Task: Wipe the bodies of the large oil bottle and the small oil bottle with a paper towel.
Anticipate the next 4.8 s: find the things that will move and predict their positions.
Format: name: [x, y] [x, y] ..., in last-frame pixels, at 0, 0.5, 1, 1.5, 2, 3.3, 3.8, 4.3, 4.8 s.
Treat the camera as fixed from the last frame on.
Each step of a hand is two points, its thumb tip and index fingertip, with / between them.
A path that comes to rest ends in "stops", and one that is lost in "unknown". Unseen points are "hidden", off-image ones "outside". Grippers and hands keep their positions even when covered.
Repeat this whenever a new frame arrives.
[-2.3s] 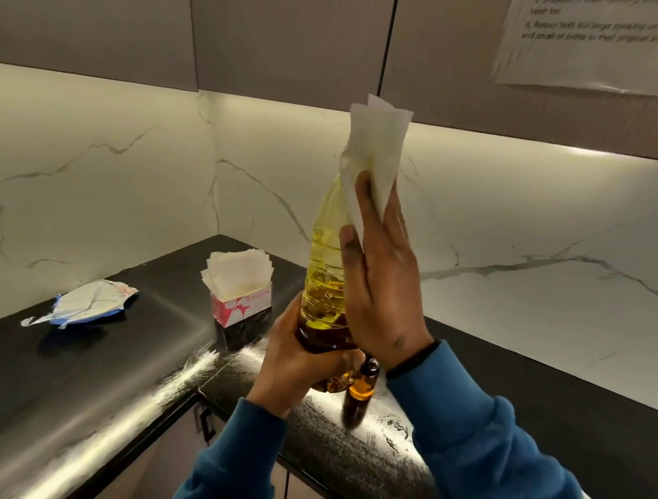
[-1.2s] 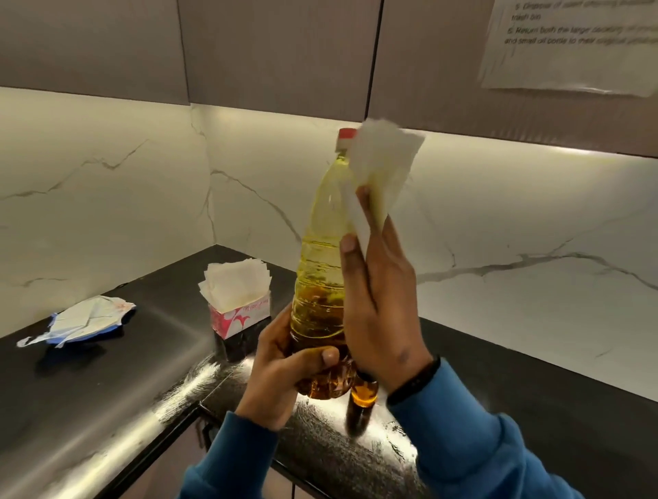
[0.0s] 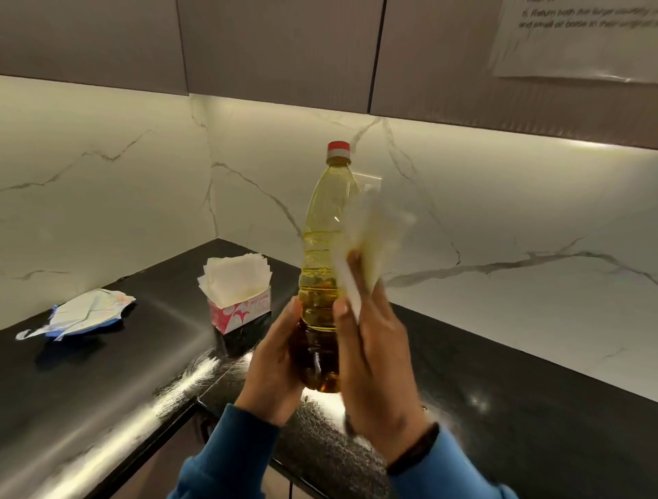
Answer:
large oil bottle with red cap: [326, 268] [375, 248] [427, 210] [467, 231] [479, 237] [430, 236] [428, 243] [443, 239] [432, 232]
white paper towel: [368, 242] [439, 207] [496, 167] [549, 190] [586, 201] [474, 292] [509, 288] [510, 290] [517, 260]
left hand: [302, 297]/[329, 289] [400, 320]/[391, 285] [443, 276]/[423, 248] [487, 310]/[454, 267] [493, 323]/[467, 275] [480, 269]/[451, 261] [479, 271]/[438, 256] [486, 277]/[456, 255] [491, 249]/[436, 235]
right hand: [337, 302]/[346, 244] [413, 245]/[407, 206] [472, 199]/[451, 182] [531, 204]/[512, 205] [559, 209]/[553, 224] [456, 345]/[466, 293] [507, 301]/[475, 281] [512, 284]/[472, 283] [492, 297]/[487, 264]

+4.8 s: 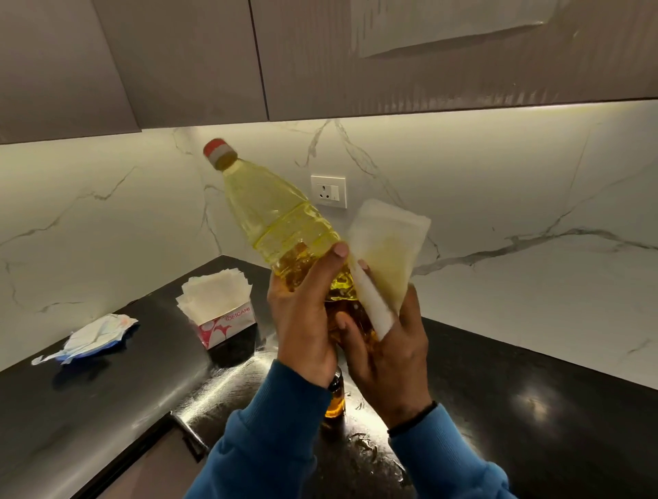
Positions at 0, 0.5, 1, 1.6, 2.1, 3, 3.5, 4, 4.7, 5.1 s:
large oil bottle with red cap: [292, 239] [300, 235] [309, 240] [303, 243] [300, 240] [298, 254] [298, 241] [261, 239] stops
white paper towel: [386, 259] [394, 273] [404, 289] [381, 276] [398, 281] [377, 266] [355, 354] [379, 297] [361, 313] [362, 314]
left hand: [343, 252]/[319, 240] [336, 246]/[317, 228] [344, 255]/[325, 229] [348, 264]/[327, 248] [347, 249]/[320, 234] [352, 267]/[332, 252] [329, 257]/[319, 241] [326, 254]/[281, 240] [326, 269]/[267, 234] [331, 265]/[268, 233]
right hand: [346, 306]/[362, 267] [386, 277]/[350, 272] [340, 315]/[367, 266] [333, 313]/[350, 269] [339, 304]/[361, 259] [316, 332]/[352, 268] [333, 317]/[327, 295] [319, 321]/[325, 286] [411, 295]/[336, 289] [409, 289]/[341, 286]

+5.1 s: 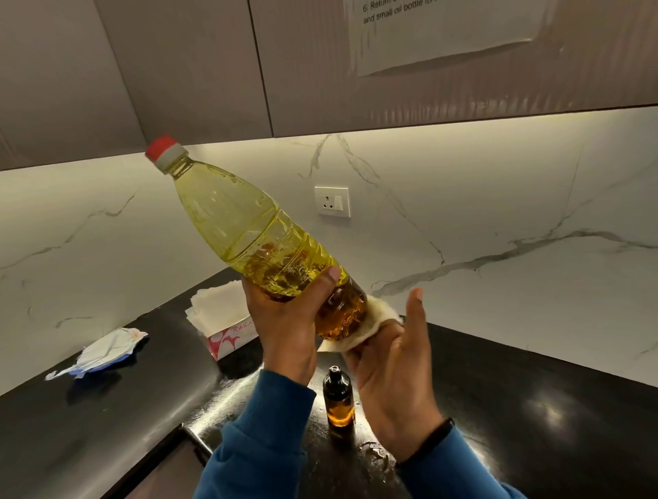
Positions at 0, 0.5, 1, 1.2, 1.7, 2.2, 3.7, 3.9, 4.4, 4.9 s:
large oil bottle with red cap: [267, 247] [287, 247] [298, 247] [277, 245] [299, 237] [309, 258] [309, 269] [308, 268] [311, 277] [334, 288]
white paper towel: [368, 320] [362, 339] [375, 325] [364, 335] [355, 352] [397, 333] [377, 294] [382, 296] [394, 301] [386, 221]
left hand: [337, 273]/[276, 244] [355, 274]/[290, 243] [362, 275]/[291, 244] [344, 269]/[274, 243] [364, 278]/[293, 238] [374, 296]/[311, 255] [343, 299]/[316, 269] [330, 290]/[311, 265] [360, 292]/[337, 279] [373, 320]/[360, 292]
right hand: [413, 295]/[347, 294] [404, 297]/[341, 299] [419, 294]/[356, 292] [412, 305]/[354, 310] [397, 312]/[342, 314] [415, 301]/[358, 301] [377, 309]/[334, 306] [377, 312]/[337, 315] [367, 322]/[356, 304] [367, 274]/[349, 224]

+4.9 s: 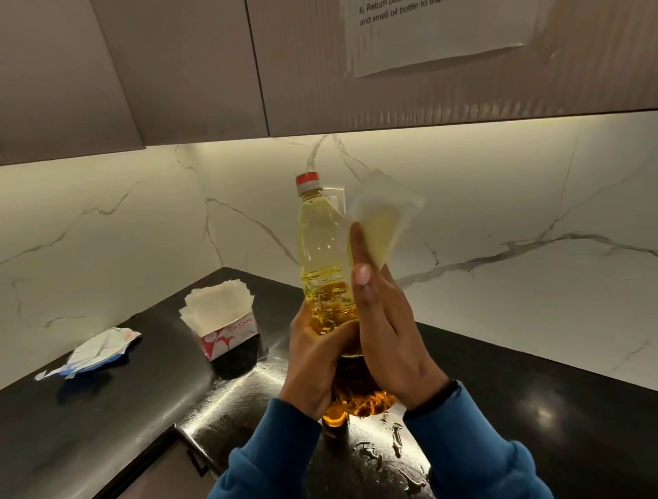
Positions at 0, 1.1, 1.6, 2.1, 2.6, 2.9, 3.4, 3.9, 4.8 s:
large oil bottle with red cap: [329, 288] [285, 271] [349, 272] [418, 312] [448, 345] stops
small oil bottle with black cap: [335, 414] [335, 414] [335, 414] [335, 414] [335, 414] [335, 414] [335, 414] [335, 414] [333, 397]
white paper towel: [380, 221] [370, 346] [383, 376] [467, 389] [489, 403] [487, 402] [481, 412] [384, 414] [356, 395]
left hand: [367, 319]/[354, 291] [334, 294]/[275, 263] [394, 308]/[341, 269] [453, 359]/[413, 314] [473, 389]/[440, 350] [472, 388]/[436, 351] [465, 391]/[426, 354] [333, 421]/[321, 407] [339, 416]/[328, 381]
right hand: [361, 273]/[344, 224] [410, 316]/[346, 324] [406, 342]/[372, 349] [448, 391]/[435, 387] [454, 418]/[450, 399] [455, 417]/[454, 395] [455, 422]/[452, 410] [372, 419]/[366, 416] [335, 411]/[337, 399]

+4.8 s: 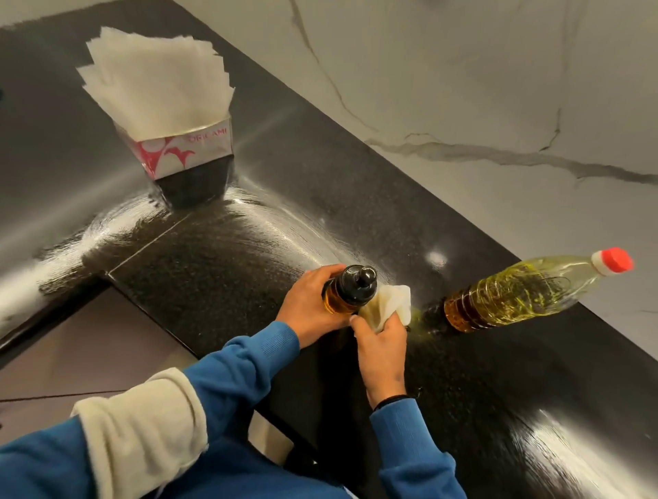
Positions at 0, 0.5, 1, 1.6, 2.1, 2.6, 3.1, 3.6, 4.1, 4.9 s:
small oil bottle with black cap: [347, 289] [351, 274] [323, 173] [230, 53] [274, 108] [275, 50] [245, 41] [232, 17] outside outside
white paper towel: [389, 307] [386, 292] [415, 211] outside [257, 36] [233, 85] [213, 31] [197, 37] outside [138, 161]
left hand: [354, 318]/[344, 268] [363, 306]/[361, 261] [335, 187]/[343, 144] [200, 7]/[256, 1] [247, 78]/[297, 108] [226, 79]/[288, 94] [192, 42]/[252, 60] unknown
right hand: [354, 315]/[362, 305] [355, 302]/[359, 292] [386, 221]/[396, 194] [220, 106]/outside [237, 179]/[263, 33] [229, 208]/[235, 50] [231, 160]/[230, 3] [204, 171]/outside [224, 131]/outside [196, 255]/[179, 136]

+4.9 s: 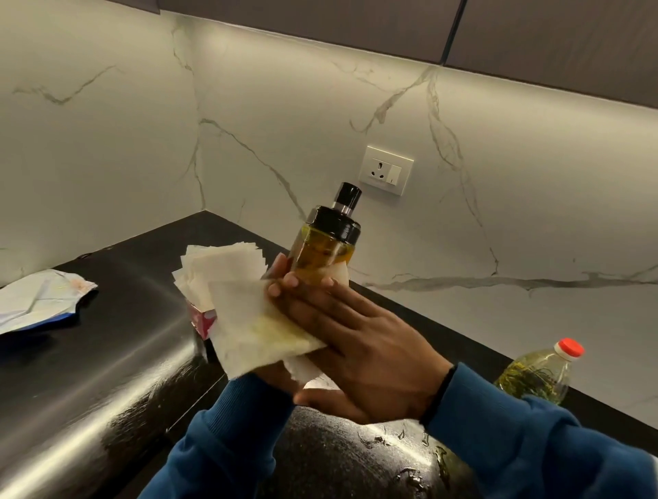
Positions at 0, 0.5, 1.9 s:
small oil bottle with black cap: [324, 247] [329, 250] [306, 268]
white paper towel: [267, 327] [261, 321] [287, 249]
left hand: [237, 337]/[268, 279] [307, 274]/[329, 267] [299, 272]/[321, 281]
right hand: [297, 376]/[285, 312] [285, 370]/[283, 304] [300, 307]/[310, 268]

